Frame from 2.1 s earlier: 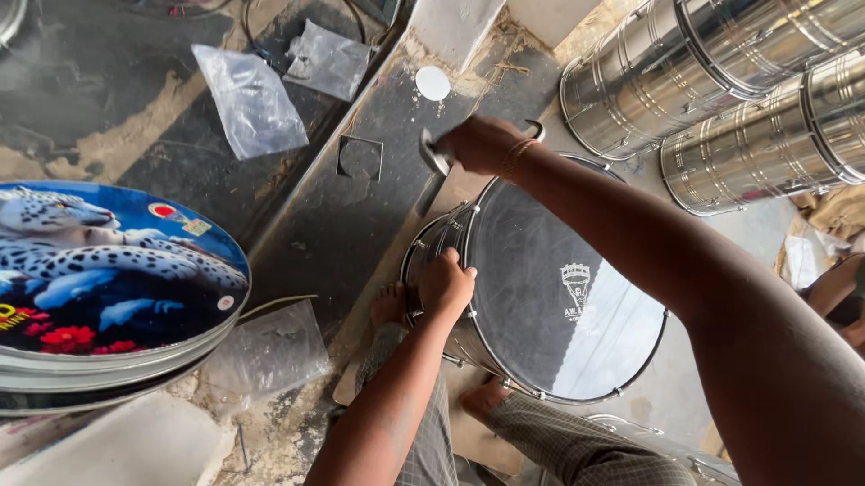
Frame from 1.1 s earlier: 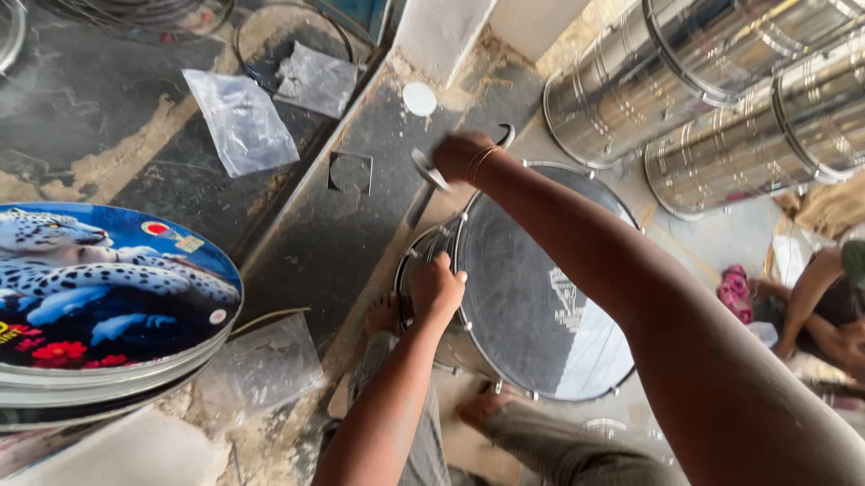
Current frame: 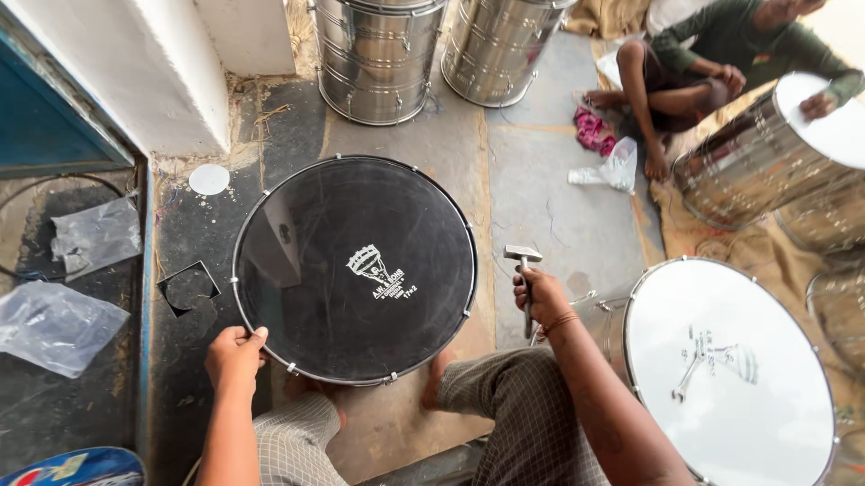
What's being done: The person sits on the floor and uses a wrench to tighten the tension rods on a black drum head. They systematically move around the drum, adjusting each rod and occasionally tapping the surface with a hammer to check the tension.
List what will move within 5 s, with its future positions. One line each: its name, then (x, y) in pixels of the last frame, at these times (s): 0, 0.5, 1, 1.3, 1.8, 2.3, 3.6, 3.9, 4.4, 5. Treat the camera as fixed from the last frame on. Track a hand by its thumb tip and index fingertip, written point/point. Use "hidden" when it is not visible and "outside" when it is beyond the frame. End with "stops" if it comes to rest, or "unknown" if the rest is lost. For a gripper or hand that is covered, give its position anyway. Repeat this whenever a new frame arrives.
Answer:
steel drum with black head: (355, 270) (362, 276) (382, 265) (384, 280) (378, 283) (378, 281) (371, 287) (381, 274) (353, 276) (347, 280)
metal hammer: (526, 286) (499, 295) (438, 252) (313, 180) (291, 182) (252, 206) (243, 199) (289, 195) (532, 280) (493, 298)
left hand: (265, 331)/(256, 332) (267, 334)/(259, 335) (272, 284)/(238, 274) (266, 260)/(252, 247) (268, 265)/(255, 250) (270, 265)/(259, 252) (270, 270)/(260, 257) (279, 268)/(257, 250) (278, 345)/(267, 351) (261, 351)/(257, 356)
right hand: (524, 268)/(519, 268) (496, 278)/(488, 277) (427, 249)/(418, 235) (304, 181)/(287, 174) (285, 189)/(290, 189) (245, 213)/(247, 214) (249, 208)/(237, 216) (295, 205)/(269, 195) (524, 267)/(521, 258) (493, 281)/(489, 276)

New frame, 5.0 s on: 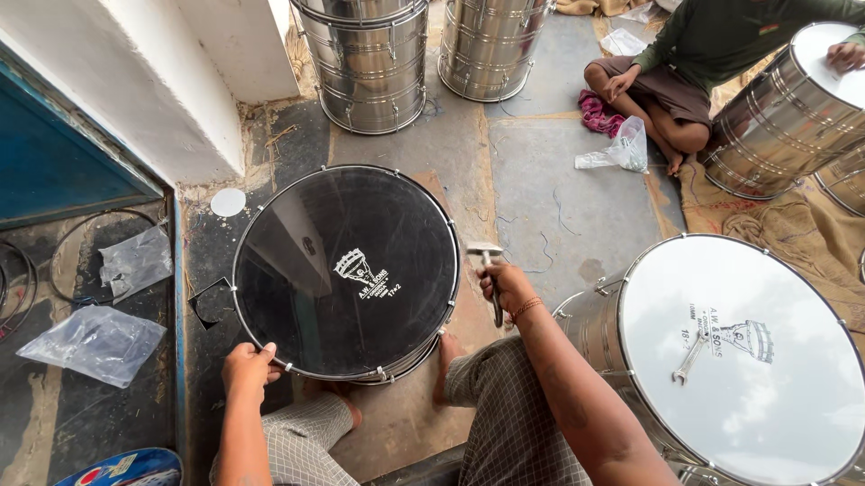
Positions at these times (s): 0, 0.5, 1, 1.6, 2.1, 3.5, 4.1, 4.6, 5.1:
metal hammer: (492, 281) (484, 281) (488, 283) (485, 246) (484, 241) (471, 177) (477, 187) (515, 246) (544, 321)
left hand: (271, 345)/(269, 350) (269, 347)/(266, 351) (268, 346)/(266, 351) (260, 341)/(258, 348) (246, 322)/(236, 323) (254, 343)/(251, 355) (257, 345)/(253, 356) (265, 343)/(250, 352) (271, 365)/(249, 364)
right hand: (490, 264)/(487, 259) (483, 265)/(479, 260) (486, 267)/(482, 260) (472, 231)/(475, 225) (460, 243)/(470, 230) (459, 172)/(450, 168) (469, 182)/(464, 178) (503, 241)/(501, 234) (537, 336)/(541, 339)

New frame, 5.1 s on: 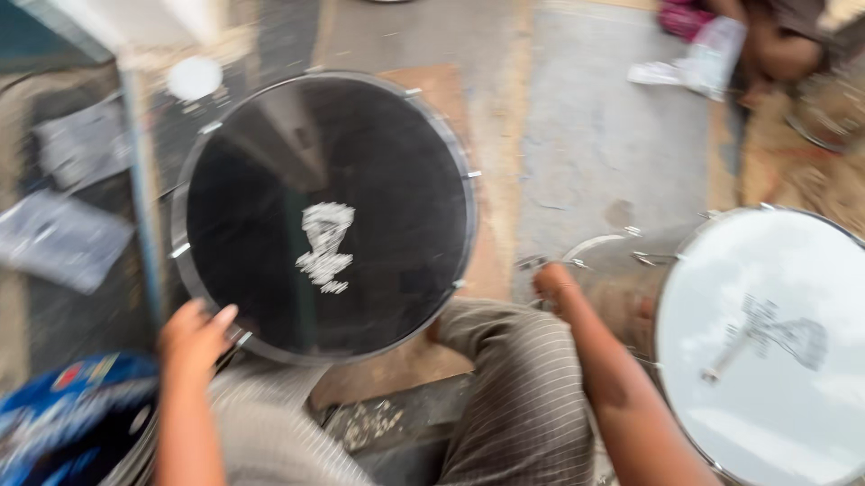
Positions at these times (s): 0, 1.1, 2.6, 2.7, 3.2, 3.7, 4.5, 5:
steel drum with black head: (326, 217) (291, 227) (307, 226) (306, 227) (306, 223) (305, 224) (302, 226) (307, 231)
metal hammer: (545, 279) (518, 258) stops
left hand: (231, 311)/(208, 305) (164, 288)/(141, 279) (501, 231)/(494, 186) (503, 231)/(494, 185) (508, 231)/(497, 184) (510, 233)/(498, 186) (453, 110)/(435, 107) (471, 160)/(459, 154)
right hand: (534, 289)/(537, 293) (438, 219)/(436, 212) (448, 237)/(448, 225) (449, 238)/(449, 225) (452, 239)/(453, 227) (453, 258)/(455, 243) (446, 174)/(439, 153) (447, 185)/(447, 179)

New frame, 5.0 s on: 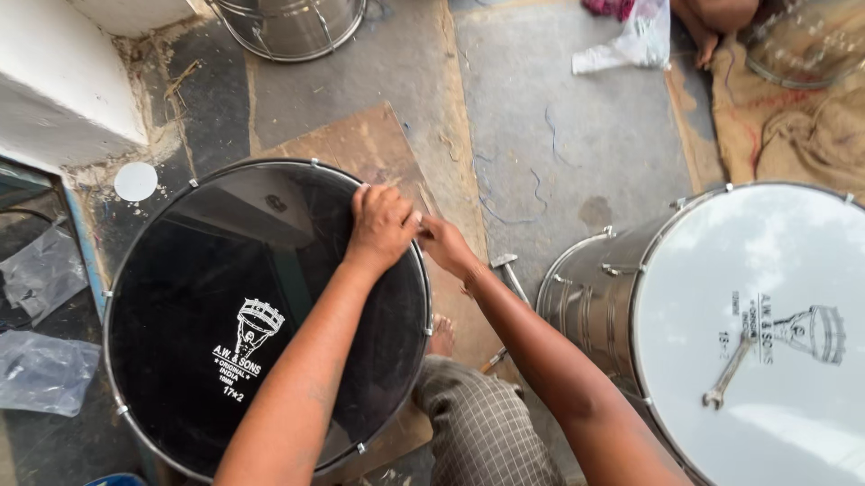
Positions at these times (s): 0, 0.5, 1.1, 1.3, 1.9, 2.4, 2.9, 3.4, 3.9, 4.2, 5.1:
steel drum with black head: (268, 321) (279, 327) (278, 313) (288, 310) (291, 312) (295, 319) (298, 321) (295, 316) stops
left hand: (420, 220)/(408, 215) (421, 220)/(412, 217) (322, 158)/(311, 151) (333, 152)/(322, 155) (338, 152)/(327, 158) (339, 158)/(327, 166) (344, 160)/(332, 166) (344, 157)/(332, 165) (343, 157)/(332, 165) (342, 156)/(330, 165) (331, 164)/(321, 160)
right hand: (415, 239)/(414, 232) (418, 251)/(415, 237) (370, 173)/(352, 157) (349, 179)/(340, 175) (347, 184)/(344, 186) (350, 199)/(347, 192) (353, 197)/(357, 190) (352, 191)/(357, 188) (354, 191)/(351, 187) (358, 189)/(354, 184) (385, 175)/(386, 175)

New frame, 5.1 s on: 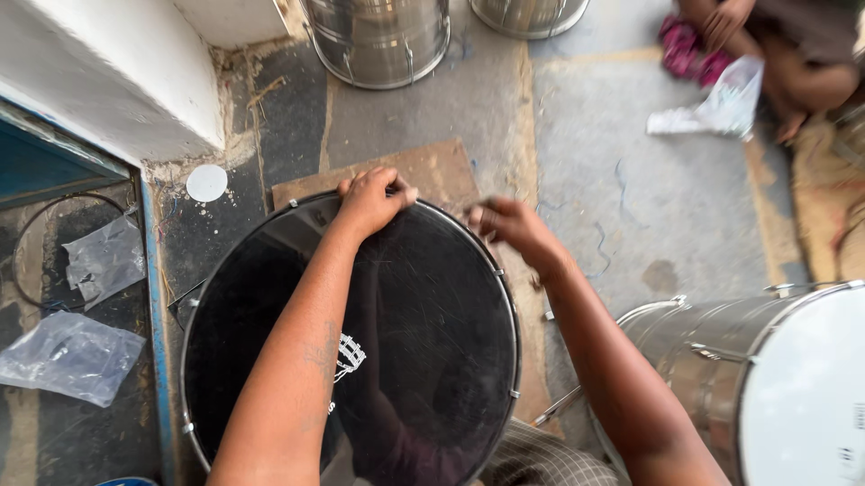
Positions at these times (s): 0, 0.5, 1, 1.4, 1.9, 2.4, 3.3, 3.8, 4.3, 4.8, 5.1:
steel drum with black head: (351, 347) (349, 356) (380, 330) (395, 320) (377, 324) (382, 326) (374, 328) (364, 316) (355, 314) (360, 310) (363, 308)
left hand: (413, 198)/(402, 192) (405, 203)/(399, 187) (242, 337)/(222, 335) (252, 335)/(245, 341) (242, 336)/(232, 333) (240, 331)/(235, 336) (234, 306)/(219, 306) (232, 288)/(226, 295) (220, 287)/(213, 294) (220, 315)/(208, 310) (454, 428)/(447, 421)
right hand: (470, 217)/(468, 216) (473, 245)/(475, 232) (529, 318)/(539, 292) (545, 309)/(558, 297) (537, 318)/(548, 303) (542, 314)/(554, 301) (515, 389)/(528, 369) (513, 387)/(518, 385) (509, 413)/(506, 398) (479, 411)/(485, 393) (480, 421)/(483, 401)

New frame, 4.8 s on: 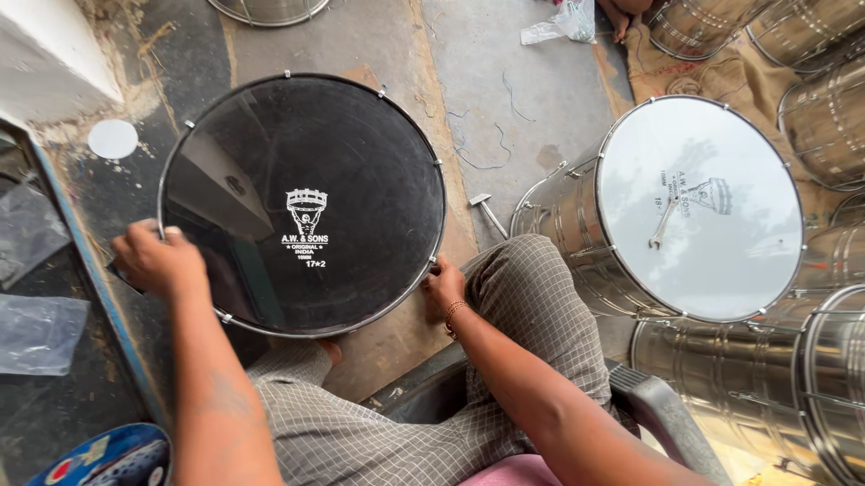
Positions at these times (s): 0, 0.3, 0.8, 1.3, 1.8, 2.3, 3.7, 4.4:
left hand: (172, 225)/(159, 222) (402, 246)/(396, 243) (435, 259)/(424, 249) (442, 261)/(426, 250) (441, 262)/(426, 248) stops
right hand: (426, 276)/(427, 261) (427, 277)/(426, 262) (420, 272)/(421, 261) (421, 274)/(426, 254) (418, 274)/(423, 256) (415, 278)/(423, 256) (420, 256)/(414, 276) (409, 268)/(401, 277)

